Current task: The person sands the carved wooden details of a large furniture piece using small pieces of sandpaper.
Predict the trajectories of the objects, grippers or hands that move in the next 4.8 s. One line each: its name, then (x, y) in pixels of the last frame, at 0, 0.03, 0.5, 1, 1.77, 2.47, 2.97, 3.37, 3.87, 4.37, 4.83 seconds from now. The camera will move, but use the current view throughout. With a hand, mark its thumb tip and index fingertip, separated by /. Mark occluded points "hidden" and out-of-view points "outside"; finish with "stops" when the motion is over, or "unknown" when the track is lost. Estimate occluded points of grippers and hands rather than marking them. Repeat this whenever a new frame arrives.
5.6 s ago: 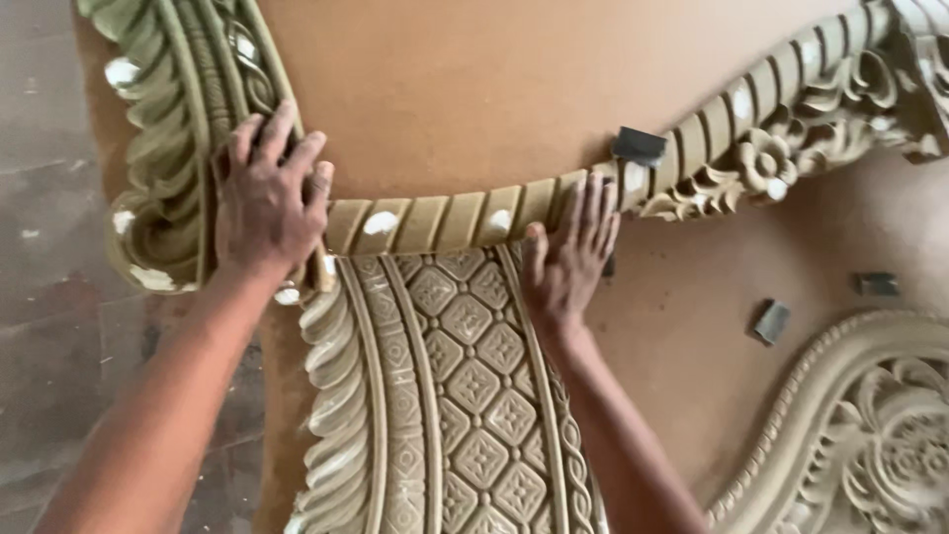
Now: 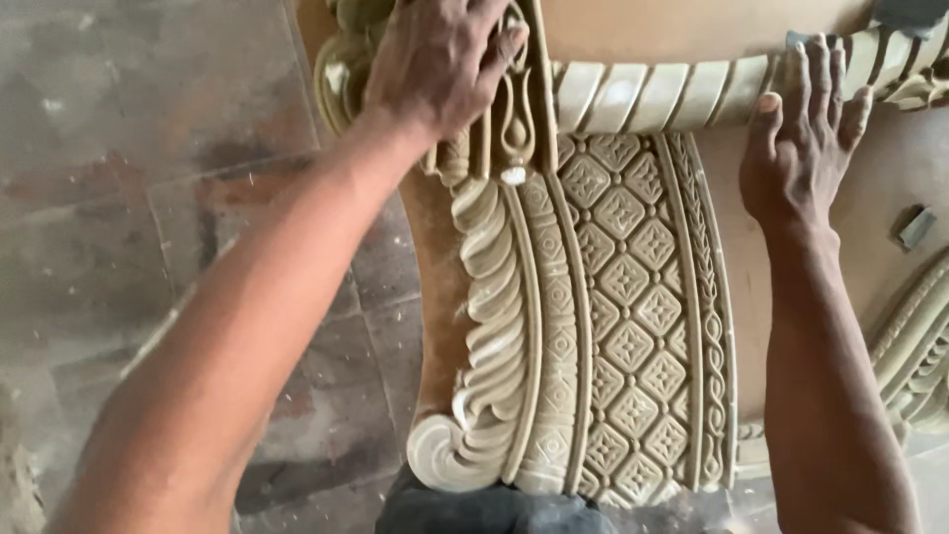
folded dark gray sandpaper piece: (808, 44) (809, 49) (803, 42) (811, 36) (691, 111) (904, 36) (921, 43) (889, 11) outside outside outside
torn dark gray sandpaper piece: (908, 12) (908, 12) (908, 12) (908, 12) (908, 12) (908, 12) outside outside outside outside outside
right hand: (739, 94)/(757, 38) (717, 100)/(739, 42) (767, 62)/(796, 17) (737, 77)/(768, 13) (598, 163)/(647, 76) (830, 88)/(824, 29) (888, 77)/(848, 60) (825, 117)/(832, 42) (946, 15)/outside outside outside

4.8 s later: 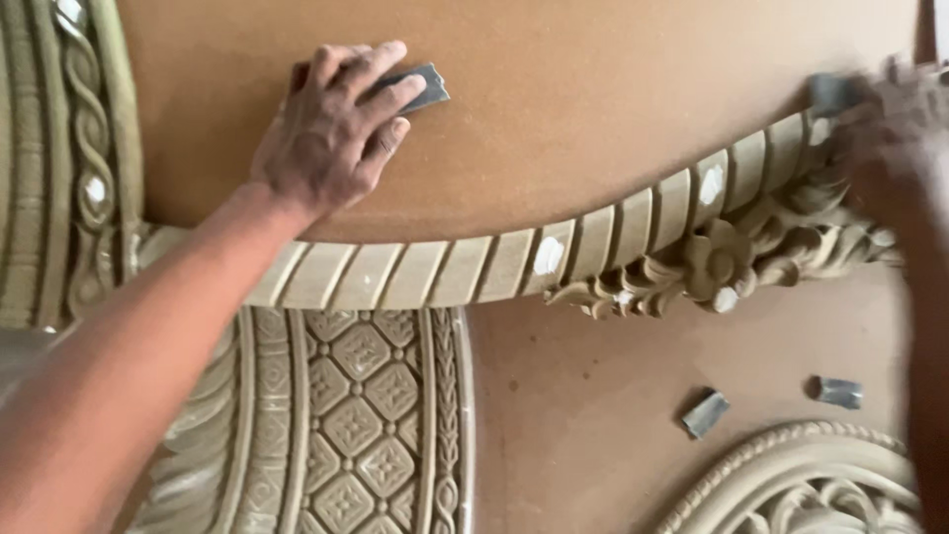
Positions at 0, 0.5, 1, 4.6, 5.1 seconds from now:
folded dark gray sandpaper piece: (833, 93) (715, 163) (582, 234) (602, 243) (650, 232)
left hand: (402, 127)/(412, 86) (404, 130)/(411, 86) (523, 302)/(573, 256) (581, 249)/(609, 254) (614, 230)/(619, 241)
right hand: (761, 130)/(777, 51) (681, 194)/(704, 111) (703, 205)/(726, 141) unknown

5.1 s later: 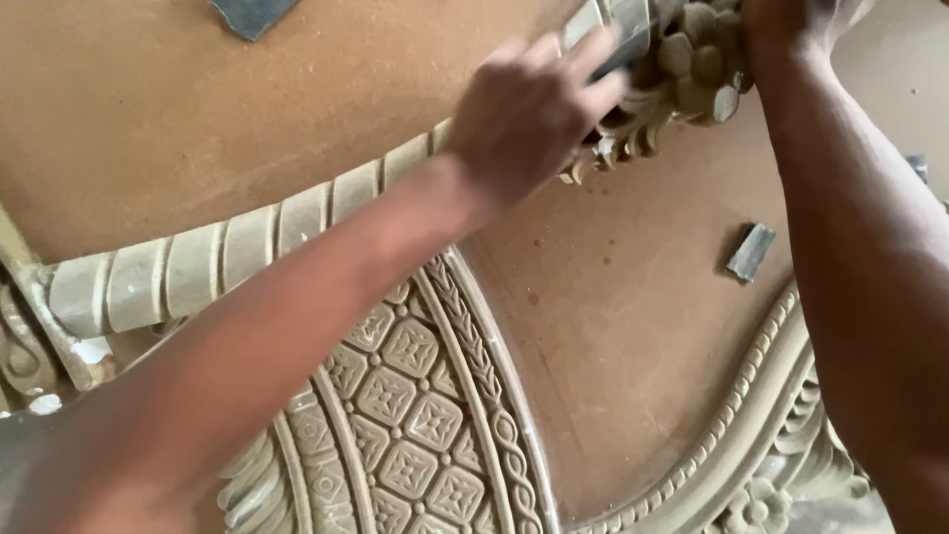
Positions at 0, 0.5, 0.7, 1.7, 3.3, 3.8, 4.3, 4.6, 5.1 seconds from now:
folded dark gray sandpaper piece: (615, 53) (585, 54) outside outside hidden hidden hidden hidden hidden
left hand: (571, 71)/(583, 83) (580, 86)/(584, 86) outside outside unknown

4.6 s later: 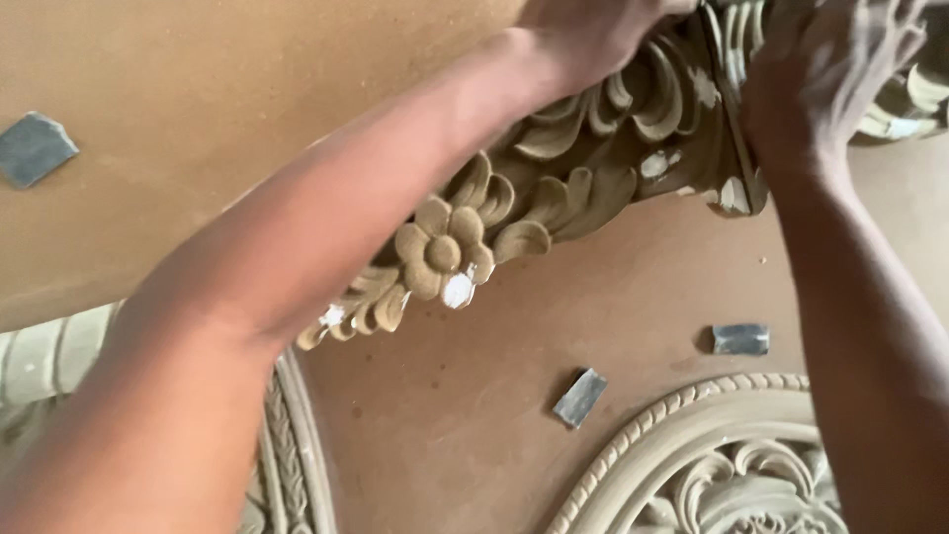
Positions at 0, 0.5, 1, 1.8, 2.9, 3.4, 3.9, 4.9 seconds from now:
folded dark gray sandpaper piece: hidden hidden (622, 2) (624, 10) hidden (556, 16) hidden hidden
left hand: outside/(656, 19) (675, 5)/(661, 6) (606, 42)/(598, 43) (602, 26)/(608, 31) (626, 27)/(635, 4) (612, 34)/outside (617, 14)/(619, 11) unknown
right hand: outside (804, 13)/outside (799, 16)/outside (785, 15)/outside outside (783, 0)/outside outside (776, 3)/outside

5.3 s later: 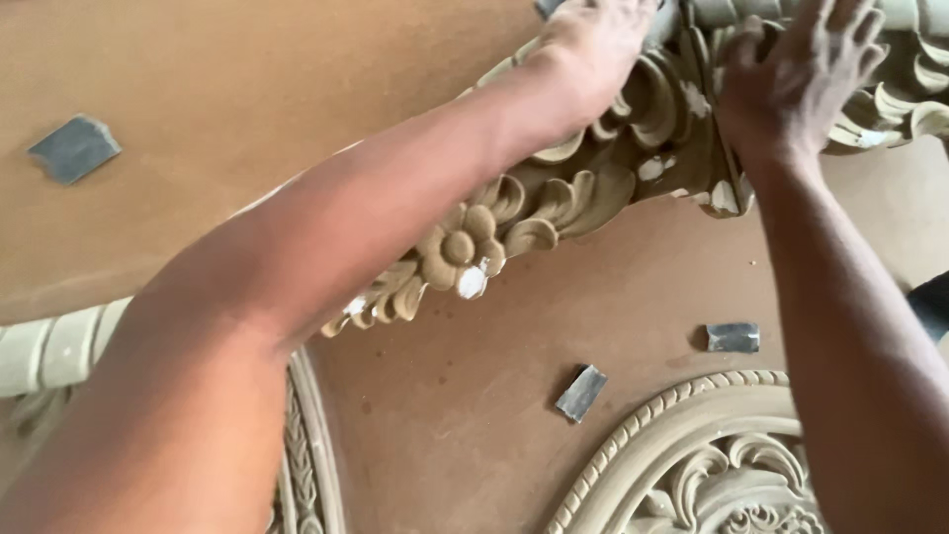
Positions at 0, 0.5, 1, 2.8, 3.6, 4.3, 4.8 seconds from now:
folded dark gray sandpaper piece: (552, 7) (551, 17) (512, 52) (448, 122) (504, 71) (483, 126) (441, 188)
left hand: (568, 90)/(628, 9) (589, 90)/(653, 3) (544, 110)/(605, 28) (495, 157)/(528, 91) (561, 104)/(586, 45) (528, 125)/(563, 50) (489, 205)/(520, 141)
right hand: (761, 38)/outside (774, 59)/outside (777, 59)/outside unknown

